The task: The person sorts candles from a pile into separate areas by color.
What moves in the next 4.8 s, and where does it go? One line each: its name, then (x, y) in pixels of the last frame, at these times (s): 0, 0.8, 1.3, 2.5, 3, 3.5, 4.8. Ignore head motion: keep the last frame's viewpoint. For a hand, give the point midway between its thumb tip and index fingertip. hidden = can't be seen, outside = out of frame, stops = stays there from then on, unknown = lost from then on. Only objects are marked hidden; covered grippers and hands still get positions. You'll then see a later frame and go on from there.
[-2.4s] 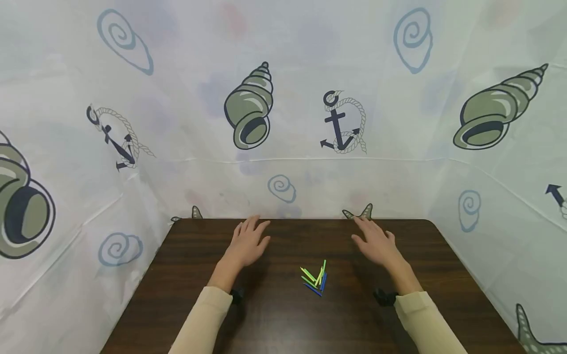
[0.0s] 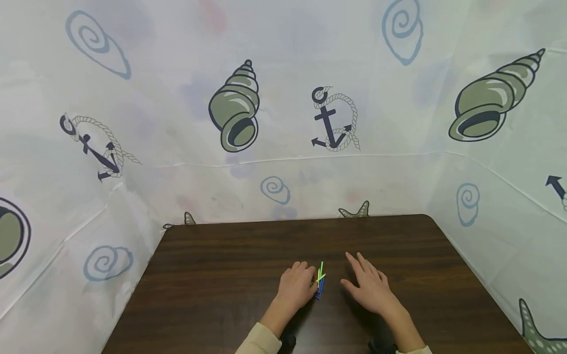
yellow candle: hidden (311, 270) (306, 263) (301, 261) (297, 261) (302, 261) (315, 249)
left hand: (307, 282) (297, 269) (292, 262) (286, 261) (287, 261) (293, 271) (289, 276)
right hand: (336, 266) (334, 277) (328, 269) (298, 262) (298, 262) (299, 262) (313, 252)

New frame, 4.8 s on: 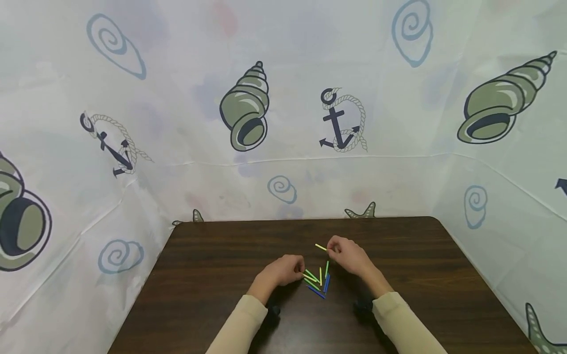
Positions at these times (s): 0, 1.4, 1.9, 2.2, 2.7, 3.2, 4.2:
yellow candle: (322, 248) (347, 257) (353, 259) (356, 260) (359, 260) stops
yellow candle: (310, 278) (302, 276) (297, 272) (294, 268) (292, 262) stops
left hand: (295, 274) (286, 276) (282, 273) (279, 270) (277, 264) stops
right hand: (320, 251) (346, 261) (351, 262) (354, 263) (358, 264) (358, 262) (288, 260)

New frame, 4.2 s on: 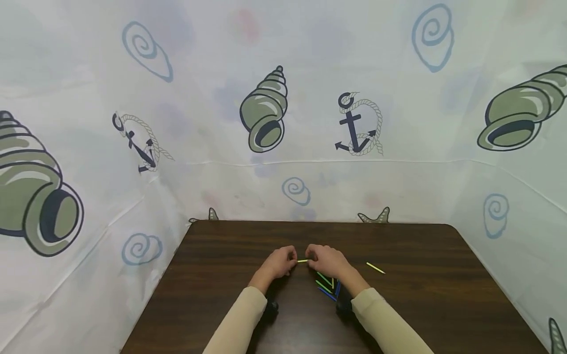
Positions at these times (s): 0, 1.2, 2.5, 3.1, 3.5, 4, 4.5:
yellow candle: (302, 261) (313, 260) (357, 257) (373, 261) stops
green candle: (324, 277) (324, 277) (324, 279) (322, 276) (319, 275) (316, 273) (313, 271)
left hand: (289, 261) (296, 267) (311, 274) (308, 274) (305, 273) (302, 272) (298, 271)
right hand: (300, 261) (315, 262) (358, 263) (375, 265) (376, 267) (375, 268) (374, 263)

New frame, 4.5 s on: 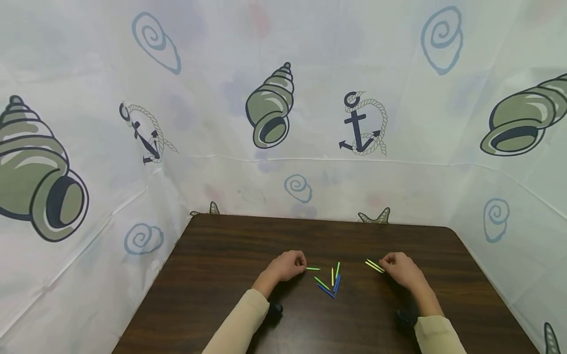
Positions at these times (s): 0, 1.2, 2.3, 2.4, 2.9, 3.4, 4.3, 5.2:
green candle: (313, 268) (311, 269) (308, 268) (308, 268) (312, 263) (326, 255) (341, 252) (341, 252)
left hand: (298, 268) (296, 267) (297, 267) (297, 267) (298, 267) (304, 271) (307, 278) (308, 278)
right hand: (373, 262) (309, 266) (306, 270) (306, 270) (311, 266) (325, 258) (340, 255) (339, 250)

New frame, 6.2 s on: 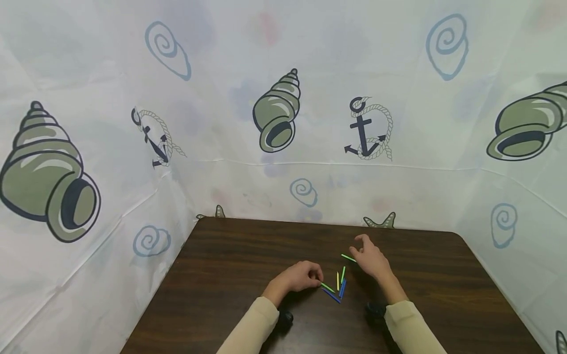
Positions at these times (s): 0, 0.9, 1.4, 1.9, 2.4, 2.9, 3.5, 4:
green candle: (327, 287) (324, 281) (321, 278) (319, 276) (319, 277) (321, 274) (333, 263) (345, 256)
right hand: (346, 244) (322, 267) (315, 275) (314, 277) (315, 279) (318, 275) (328, 264) (341, 258)

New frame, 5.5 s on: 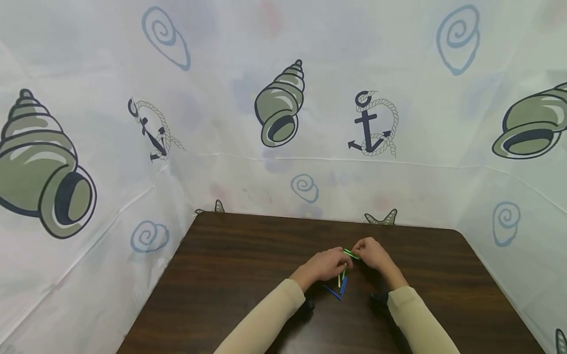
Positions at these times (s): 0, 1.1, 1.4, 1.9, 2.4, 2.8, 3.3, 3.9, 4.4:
green candle: (345, 271) (339, 272) (335, 267) (335, 266) (333, 265) (329, 264) (328, 264) (326, 263) (335, 258)
left hand: (340, 268) (332, 268) (327, 263) (323, 262) (319, 262) (316, 264) (316, 265) (318, 263) (320, 261)
right hand: (345, 253) (352, 246) (349, 249) (345, 252) (329, 261) (326, 265) (326, 266) (327, 265) (335, 260)

